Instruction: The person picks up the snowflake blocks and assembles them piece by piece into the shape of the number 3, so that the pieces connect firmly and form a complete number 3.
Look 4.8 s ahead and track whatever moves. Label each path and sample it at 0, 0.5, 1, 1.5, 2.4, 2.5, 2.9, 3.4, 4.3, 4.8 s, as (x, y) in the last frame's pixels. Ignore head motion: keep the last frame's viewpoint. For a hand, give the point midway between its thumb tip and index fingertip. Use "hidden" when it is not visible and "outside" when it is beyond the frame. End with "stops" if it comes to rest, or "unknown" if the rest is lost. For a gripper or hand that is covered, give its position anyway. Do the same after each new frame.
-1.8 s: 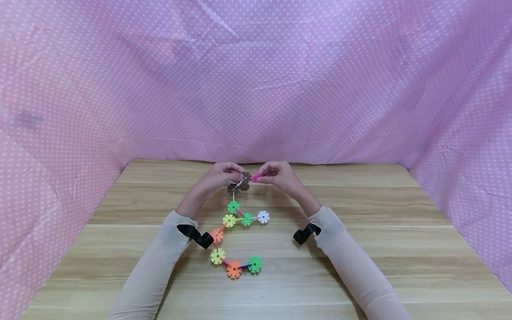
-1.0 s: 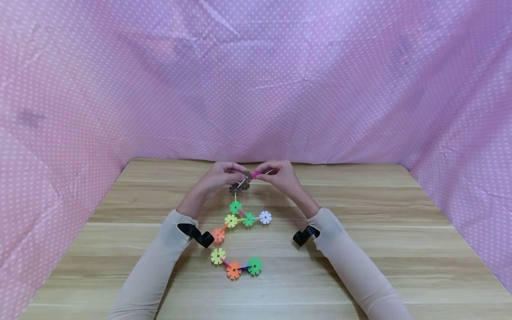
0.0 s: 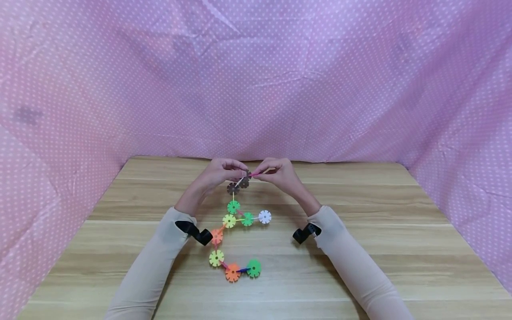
brown snowflake block: (244, 183) (244, 183) (244, 183) (244, 183) (244, 183) (244, 183) (244, 183) (251, 186) (264, 174) (263, 176)
right hand: (251, 176) (252, 173) (251, 173) (252, 173) (247, 183) (245, 182) (242, 186) (248, 189) (263, 174) (261, 175)

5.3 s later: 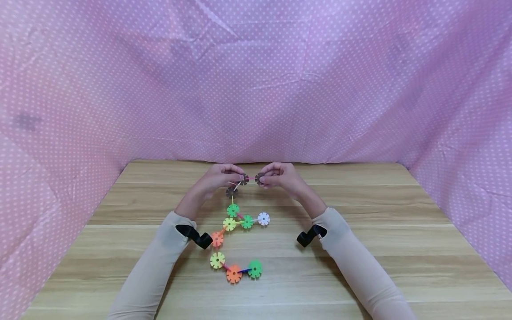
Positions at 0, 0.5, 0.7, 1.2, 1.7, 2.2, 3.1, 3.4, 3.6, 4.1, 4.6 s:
multicolored snowflake block assembly: (229, 224) (229, 223) (230, 224) (230, 223) (231, 224) (230, 227) (244, 206) (247, 204) (249, 204) stops
pink snowflake block: (250, 179) (252, 179) (253, 179) (255, 179) (256, 178) (257, 183) (275, 173) (279, 172) (281, 172) (289, 181) (295, 191)
brown snowflake block: (260, 179) (261, 179) (262, 179) (262, 179) (264, 178) (265, 184) (282, 175) (286, 176) (289, 176) (295, 186) (300, 197)
left hand: (241, 176) (242, 176) (243, 177) (244, 176) (246, 175) (246, 179) (230, 199) (228, 210) (230, 211) (231, 204) (232, 201)
right hand: (259, 178) (260, 177) (260, 177) (261, 176) (262, 176) (263, 183) (282, 174) (286, 174) (289, 175) (296, 185) (301, 199)

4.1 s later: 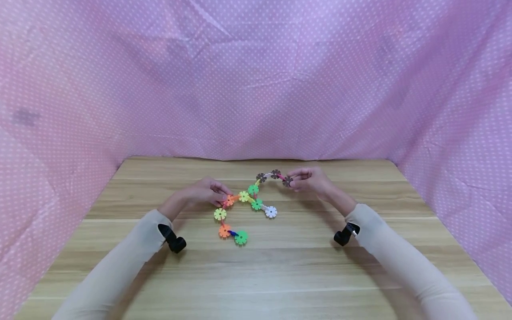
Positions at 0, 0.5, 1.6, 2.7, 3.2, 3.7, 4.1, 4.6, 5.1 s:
multicolored snowflake block assembly: (244, 196) (246, 198) (248, 198) (249, 197) (249, 197) (251, 197) (253, 188) (257, 181) (262, 183)
pink snowflake block: (282, 177) (288, 187) (290, 203) (292, 205) (292, 205) (293, 204) (293, 199) (294, 199) (291, 209)
brown snowflake block: (288, 181) (293, 192) (294, 210) (294, 213) (294, 213) (294, 212) (293, 208) (291, 208) (288, 217)
left hand: (226, 200) (227, 196) (232, 189) (212, 198) (207, 208) (211, 207) (214, 194) (219, 185) (224, 180)
right hand: (289, 181) (294, 194) (294, 211) (294, 197) (289, 199) (289, 201) (289, 196) (293, 197) (294, 207)

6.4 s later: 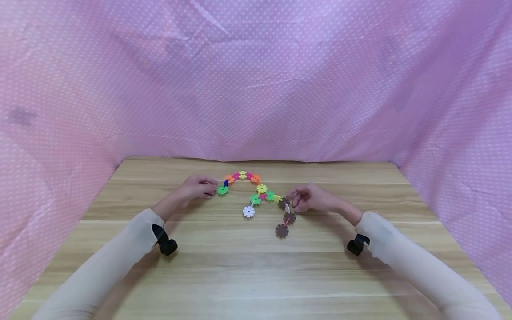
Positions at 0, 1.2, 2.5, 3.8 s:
multicolored snowflake block assembly: (262, 188) (266, 192) (270, 195) (268, 195)
pink snowflake block: (286, 223) (281, 233) (264, 238) (260, 238)
brown snowflake block: (282, 231) (275, 239) (255, 242) (251, 242)
left hand: (214, 187) (224, 186) (235, 176) (235, 177)
right hand: (291, 206) (284, 213) (277, 224) (274, 224)

